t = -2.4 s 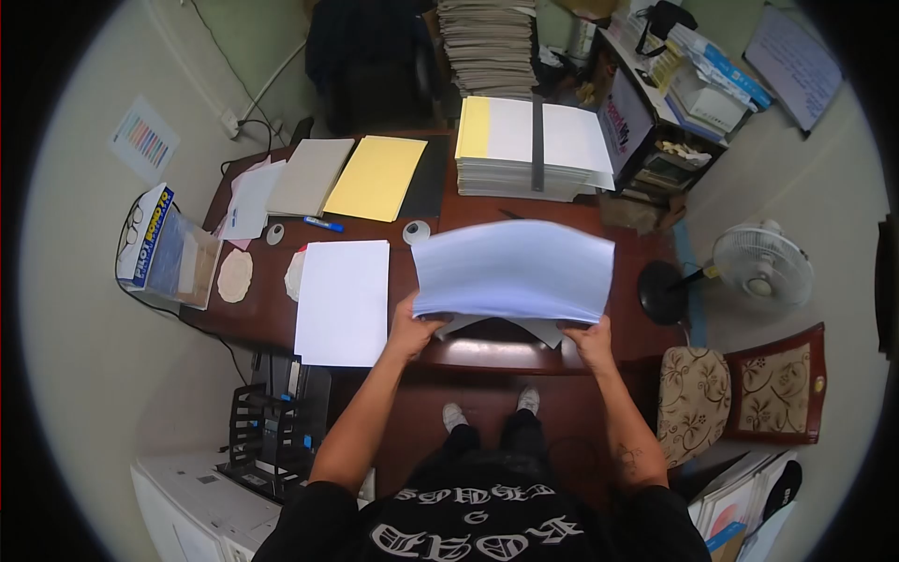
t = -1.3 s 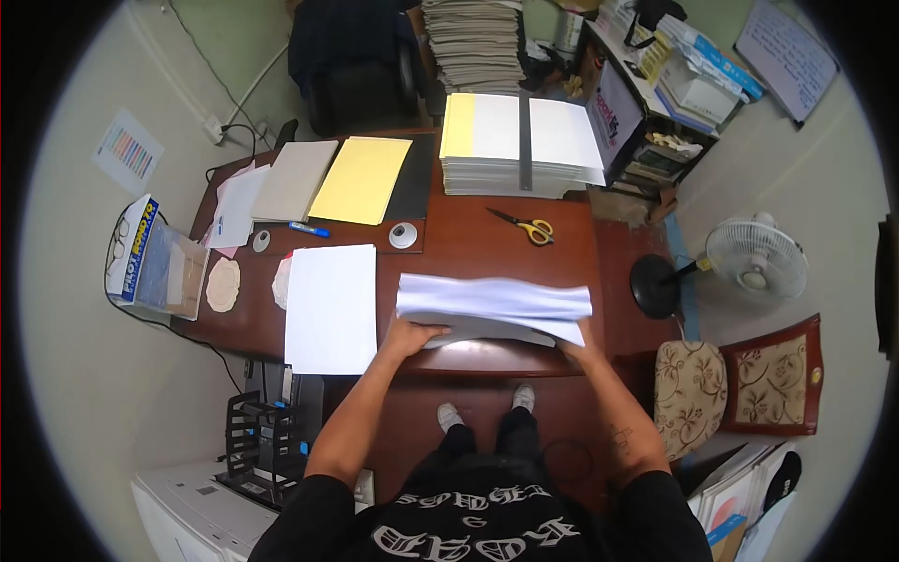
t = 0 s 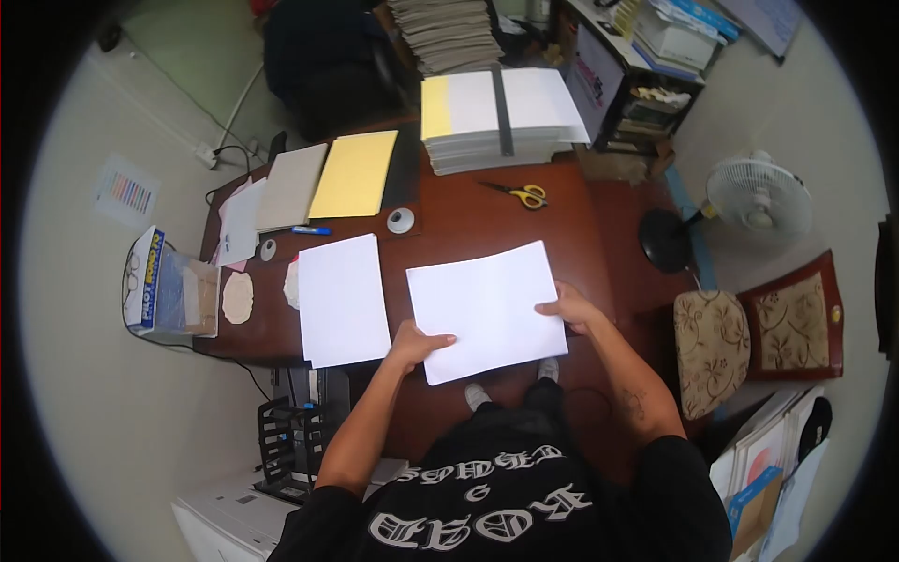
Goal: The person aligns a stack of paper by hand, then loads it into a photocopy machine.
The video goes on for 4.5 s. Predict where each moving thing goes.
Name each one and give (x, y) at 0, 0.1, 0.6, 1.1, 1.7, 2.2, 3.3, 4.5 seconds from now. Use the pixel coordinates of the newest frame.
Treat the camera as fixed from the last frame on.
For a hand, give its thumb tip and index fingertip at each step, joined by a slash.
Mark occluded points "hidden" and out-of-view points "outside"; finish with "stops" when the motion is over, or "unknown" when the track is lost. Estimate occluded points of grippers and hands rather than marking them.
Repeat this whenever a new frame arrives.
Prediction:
stack of white paper: (486, 311) (483, 294) (497, 278) (499, 283) (505, 293) (505, 311) (501, 266) outside
left hand: (453, 339)/(447, 329) (450, 328)/(440, 315) (459, 315)/(442, 297) (461, 326)/(444, 306) (440, 310)/(441, 301) (474, 323)/(460, 323) (466, 307)/(450, 300) outside
right hand: (536, 304)/(530, 289) (540, 301)/(538, 274) (557, 275)/(554, 248) (556, 278)/(550, 261) (560, 266)/(554, 257) (536, 294)/(537, 276) (555, 268)/(553, 257) outside

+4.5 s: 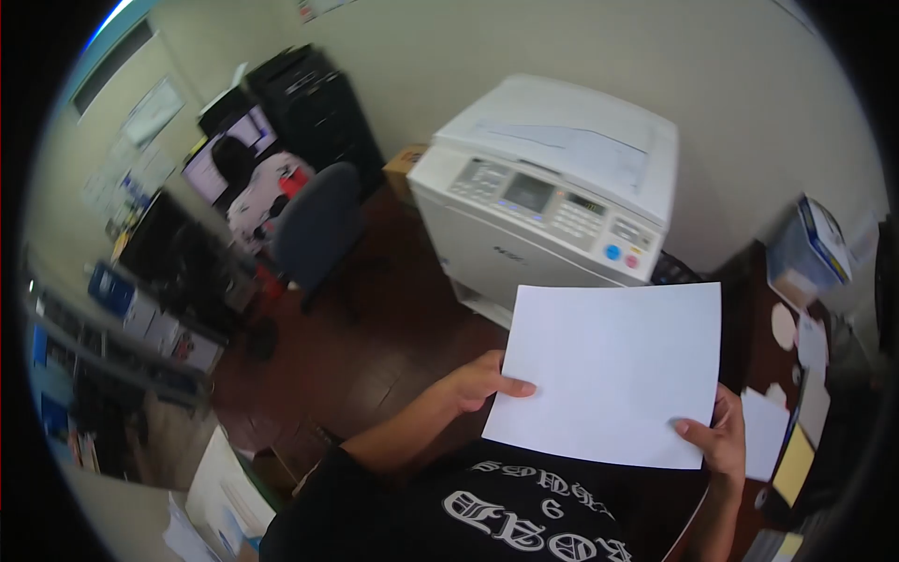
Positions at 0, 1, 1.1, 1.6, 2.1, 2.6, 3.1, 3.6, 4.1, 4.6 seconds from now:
stack of white paper: (614, 374) (319, 167) (328, 153) (360, 117) (356, 119) (342, 120) stops
left hand: (533, 394)/(550, 372) (292, 174)/(294, 172) (300, 155)/(304, 153) (340, 118)/(347, 118) (344, 122)/(348, 122) (337, 122)/(341, 125) stops
right hand: (677, 424)/(684, 390) (359, 176)/(363, 177) (365, 165)/(369, 167) (405, 147)/(417, 152) (483, 203)/(490, 196) (475, 199)/(482, 192) (468, 198)/(475, 191) (477, 201)/(484, 196) (475, 204)/(482, 198) (468, 187)/(474, 188)

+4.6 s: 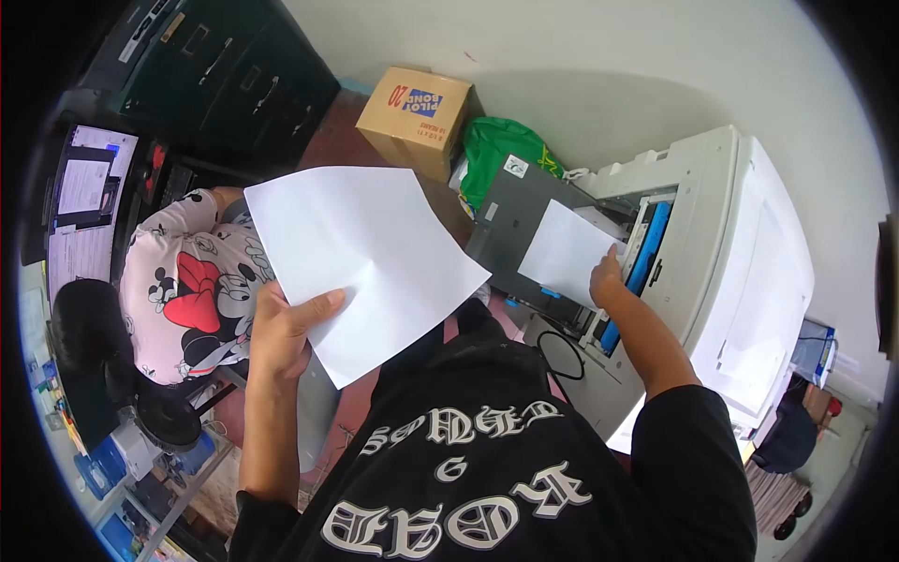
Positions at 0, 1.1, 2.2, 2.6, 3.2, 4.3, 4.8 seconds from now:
stack of white paper: (365, 263) (379, 280) (372, 298) (374, 300) (371, 287) (419, 216) (416, 205)
left hand: (339, 296)/(337, 273) (353, 316)/(351, 294) (348, 335)/(346, 310) (351, 335)/(348, 311) (346, 322)/(345, 298) (394, 230)/(369, 211) (387, 212)/(360, 199)
right hand: (602, 295)/(604, 283) (599, 295)/(602, 282) (600, 299)/(602, 283) (600, 297)/(602, 282) (599, 296)/(602, 283) (527, 230)/(556, 248) (518, 226)/(551, 239)

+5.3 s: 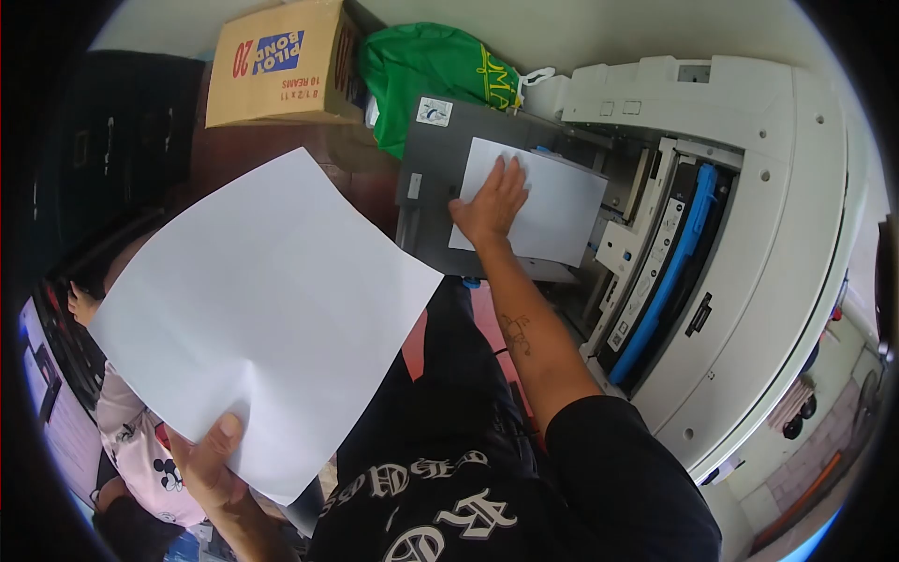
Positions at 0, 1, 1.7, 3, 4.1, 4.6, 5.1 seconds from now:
stack of white paper: (267, 320) (601, 488) (495, 223) (524, 199) (564, 212) stops
thin batch of white sheets: (530, 202) (597, 212) (597, 212) (597, 212) hidden hidden hidden
left hand: (228, 420)/(197, 365) (269, 413)/(232, 326) (430, 231)/(432, 210) (462, 203)/(432, 194) (500, 206)/(493, 208) (527, 152)/(522, 136) (526, 166)/(510, 159)
right hand: (459, 200)/(505, 162) (521, 227)/(442, 247) (543, 249)/(542, 237) (554, 270)/(575, 274) (542, 281)/(542, 287) (500, 247)/(485, 246) (510, 236)/(499, 235)

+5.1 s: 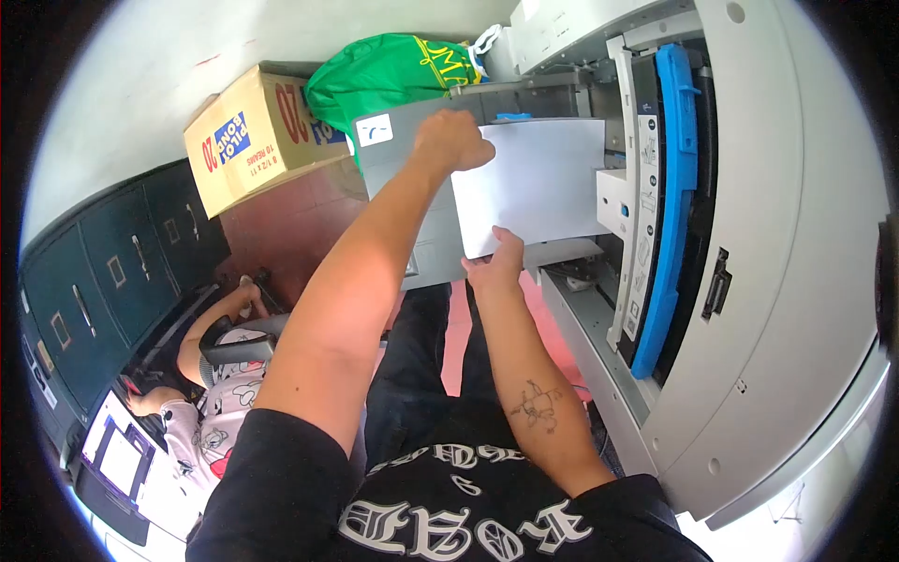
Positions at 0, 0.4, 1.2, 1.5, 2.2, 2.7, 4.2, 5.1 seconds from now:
stack of white paper: (530, 183) (532, 187) (528, 187) (531, 192) (662, 458) hidden hidden hidden
stack of white paper: hidden hidden hidden hidden (829, 317) (829, 317) (825, 309) (807, 366)
left hand: (475, 146)/(460, 144) (509, 160)/(492, 155) (466, 184)/(468, 202) (458, 181)/(463, 211) (437, 393)/(420, 386) (588, 383)/(569, 380) (823, 309)/(818, 303) (815, 357)/(811, 349)
right hand: (498, 225)/(495, 225) (529, 195)/(502, 216) (498, 238)/(487, 252) (501, 226)/(486, 232) outside/(513, 522) (692, 511)/(696, 493) (831, 326)/(824, 321) (802, 385)/(799, 378)

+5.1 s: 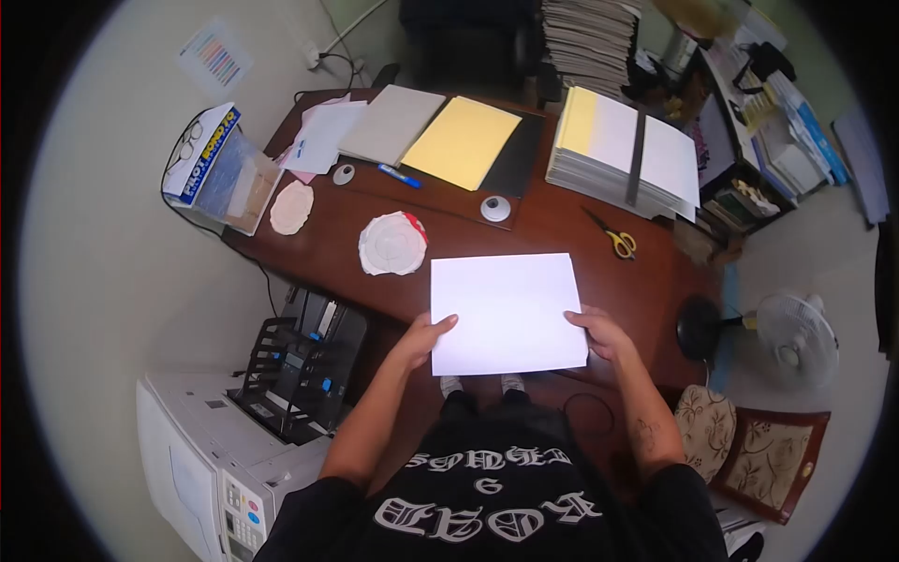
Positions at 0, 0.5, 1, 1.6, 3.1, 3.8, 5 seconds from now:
stack of white paper: (506, 313) (535, 269) (537, 301) (532, 331) (488, 322) (490, 314) (521, 314)
left hand: (457, 320)/(460, 314) (481, 292)/(476, 273) (492, 302)/(487, 291) (491, 300)/(484, 281) (455, 300)/(454, 299) (457, 303)/(448, 286) (509, 306)/(520, 259)
right hand: (566, 314)/(558, 312) (584, 305)/(602, 282) (590, 299)/(589, 292) (584, 311)/(585, 289) (545, 346)/(548, 330) (481, 336)/(519, 289) (556, 304)/(556, 300)

